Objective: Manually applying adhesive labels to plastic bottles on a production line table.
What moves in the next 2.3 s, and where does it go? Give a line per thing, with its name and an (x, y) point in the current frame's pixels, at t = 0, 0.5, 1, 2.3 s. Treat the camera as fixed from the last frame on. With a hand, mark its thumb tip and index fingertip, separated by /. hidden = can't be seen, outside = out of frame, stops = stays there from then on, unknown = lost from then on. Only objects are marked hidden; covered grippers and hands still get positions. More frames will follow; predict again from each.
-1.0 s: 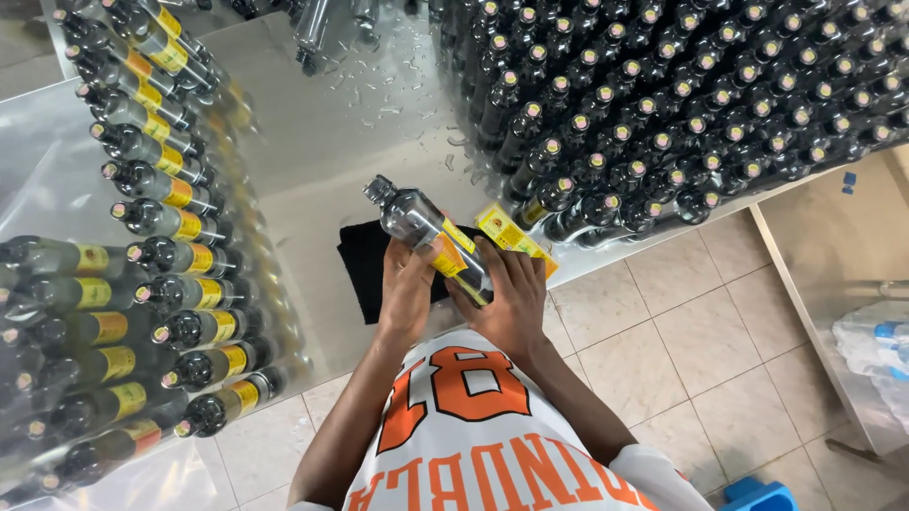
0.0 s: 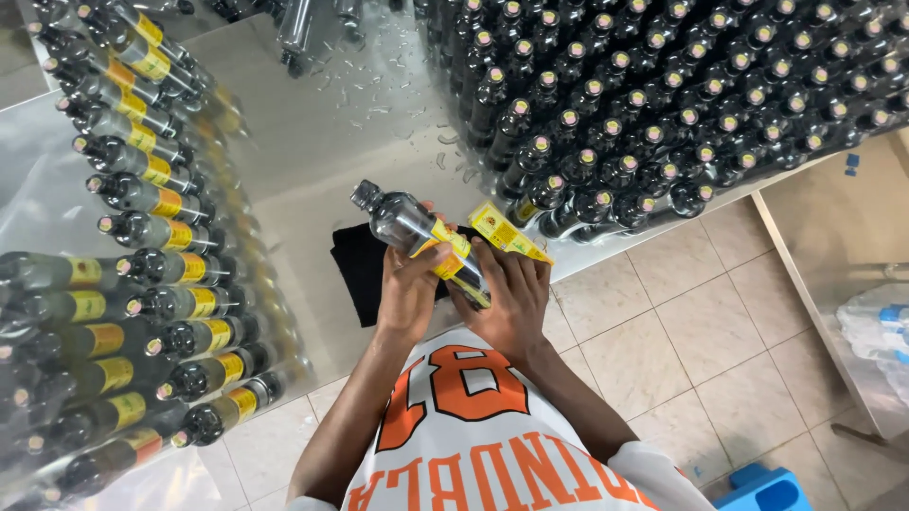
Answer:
clear plastic bottle with yellow label: (423, 243) (414, 231) (409, 217) (181, 103)
left hand: (448, 251)/(429, 210) (437, 223)/(426, 203) (420, 200)/(423, 191) (222, 112)/(178, 119)
right hand: (444, 280)/(474, 242) (440, 266)/(464, 231) (437, 249)/(455, 216) (396, 278)/(396, 230)

